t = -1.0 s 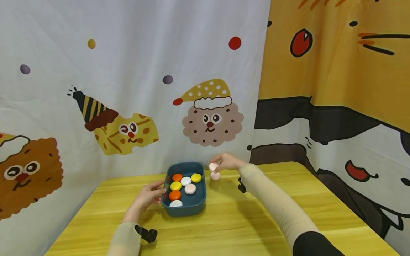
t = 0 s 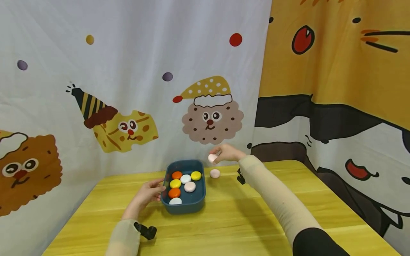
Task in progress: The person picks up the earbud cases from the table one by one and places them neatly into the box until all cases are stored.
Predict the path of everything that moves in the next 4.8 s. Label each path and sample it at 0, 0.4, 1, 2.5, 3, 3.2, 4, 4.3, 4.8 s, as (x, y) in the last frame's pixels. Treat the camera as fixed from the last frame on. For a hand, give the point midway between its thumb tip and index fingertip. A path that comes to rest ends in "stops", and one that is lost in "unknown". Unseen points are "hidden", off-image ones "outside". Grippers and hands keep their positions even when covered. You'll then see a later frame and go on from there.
pale pink round earbud case: (212, 158) (213, 155) (212, 152) (192, 172) (188, 180) (186, 183) (185, 191) (185, 196) (185, 196)
right hand: (212, 160) (213, 157) (212, 155) (190, 174) (187, 181) (186, 185) (184, 193) (185, 186) (198, 167)

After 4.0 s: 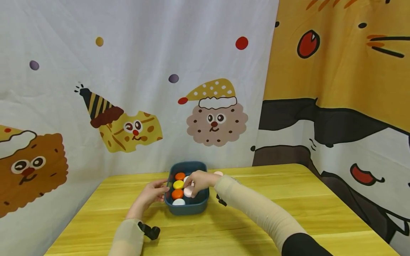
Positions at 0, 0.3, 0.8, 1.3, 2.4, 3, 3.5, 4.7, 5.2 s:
pale pink round earbud case: (218, 174) (218, 174) (218, 174) (218, 174) (217, 175) (217, 175) (218, 175) (218, 162) (218, 161)
right hand: (188, 194) (189, 187) (202, 168) (215, 169) (216, 175) (216, 176) (218, 177) (218, 163) (217, 162)

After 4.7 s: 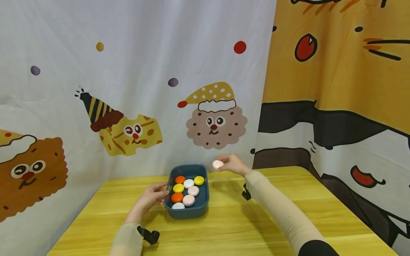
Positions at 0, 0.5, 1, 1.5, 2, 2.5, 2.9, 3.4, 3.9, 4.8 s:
pale pink round earbud case: (218, 164) (218, 163) (215, 161) (209, 167) (206, 171) (203, 179) (203, 186) (201, 192) (199, 200) (199, 203)
right hand: (218, 166) (217, 165) (216, 162) (210, 168) (206, 173) (203, 181) (201, 188) (200, 194) (198, 196) (202, 191)

